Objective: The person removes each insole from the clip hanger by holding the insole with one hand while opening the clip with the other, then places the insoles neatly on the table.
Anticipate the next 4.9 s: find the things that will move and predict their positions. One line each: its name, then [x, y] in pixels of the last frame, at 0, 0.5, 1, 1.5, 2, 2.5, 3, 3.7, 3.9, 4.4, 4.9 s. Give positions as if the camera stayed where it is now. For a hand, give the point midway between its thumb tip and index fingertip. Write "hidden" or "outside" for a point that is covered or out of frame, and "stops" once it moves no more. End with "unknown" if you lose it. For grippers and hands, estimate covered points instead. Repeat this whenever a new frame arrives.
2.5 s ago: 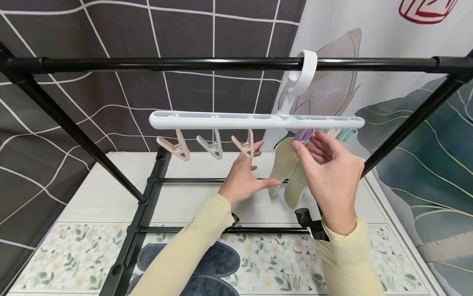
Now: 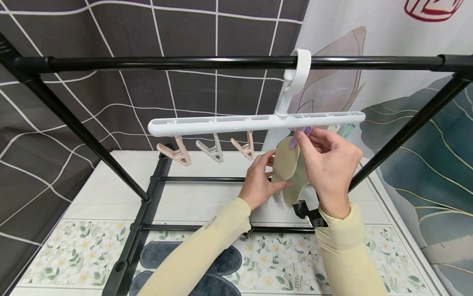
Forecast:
pale yellow insole: [285, 162] [284, 162] [283, 163] [282, 165] [279, 166] [276, 168] [280, 175] [282, 187] [284, 193] [288, 208] [292, 222]
white clip hanger: [266, 123] [268, 122] [269, 121] [271, 122] [273, 122] [274, 122] [275, 123] stops
left hand: [288, 167] [287, 167] [287, 168] [284, 170] [280, 172] [275, 172] [272, 177] [271, 191] [274, 195] [281, 211] [284, 226]
right hand: [306, 129] [307, 128] [308, 127] [309, 127] [309, 127] [311, 126] [313, 127] stops

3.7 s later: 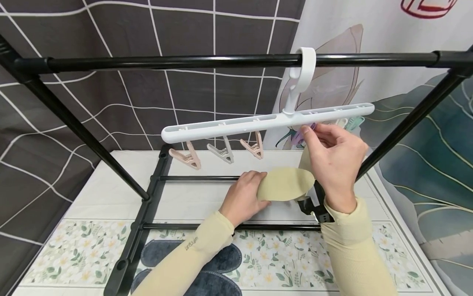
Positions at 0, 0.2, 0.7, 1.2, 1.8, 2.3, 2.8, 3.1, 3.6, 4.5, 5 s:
pale yellow insole: [281, 185] [283, 190] [287, 205] [291, 220] [298, 233] [300, 238] [302, 247] [302, 249] stops
left hand: [271, 188] [273, 193] [280, 209] [284, 224] [292, 238] [295, 241] [295, 252] [295, 255] [292, 261] [291, 265] [290, 266]

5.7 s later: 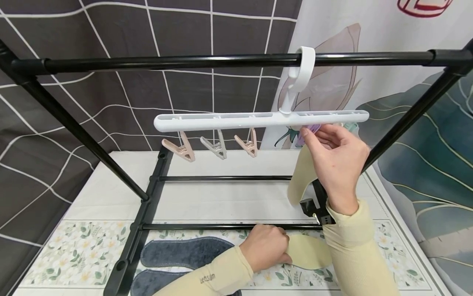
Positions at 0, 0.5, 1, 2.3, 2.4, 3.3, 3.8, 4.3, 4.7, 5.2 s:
pale yellow insole: [299, 251] [298, 252] [293, 251] stops
pale yellow insole: [302, 173] [302, 173] [302, 173] [302, 173] [302, 173] [304, 157] [302, 158] [300, 161] stops
left hand: [291, 258] [292, 250] [291, 237] [290, 185] [290, 182] [299, 169] [299, 169] [296, 172] stops
right hand: [312, 126] [316, 130] [326, 136] [347, 129] [346, 128] [333, 121] [326, 117] stops

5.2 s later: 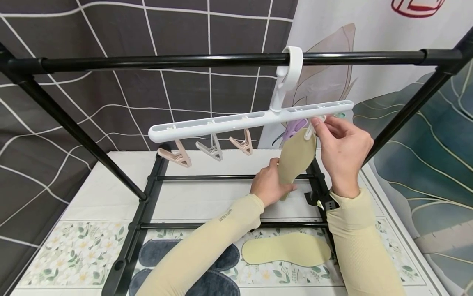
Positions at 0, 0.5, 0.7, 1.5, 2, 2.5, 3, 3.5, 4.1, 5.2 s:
pale yellow insole: [295, 159] [294, 159] [293, 159] [291, 161] [290, 162] [288, 163] [288, 164] [294, 170] [296, 186] [292, 225]
white clip hanger: [260, 119] [260, 119] [260, 119] [261, 119] [263, 119] [265, 119] [268, 119] [270, 119] [273, 119] [272, 116]
left hand: [292, 172] [291, 173] [290, 173] [286, 176] [283, 178] [280, 179] [277, 181] [278, 191] [273, 203] [266, 232]
right hand: [324, 115] [324, 115] [324, 115] [325, 114] [327, 114] [330, 114] [332, 115] [335, 115] [339, 114] [340, 118]

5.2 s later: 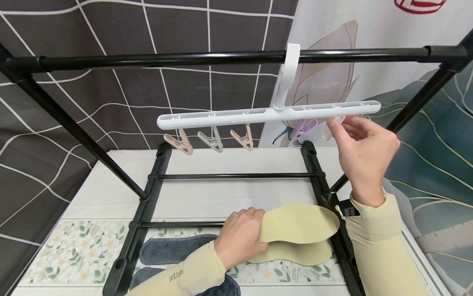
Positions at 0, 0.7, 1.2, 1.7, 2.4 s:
pale yellow insole: [293, 224] [297, 245] [300, 262] [301, 270] hidden
left hand: [267, 231] [270, 249] [275, 266] [274, 273] unknown

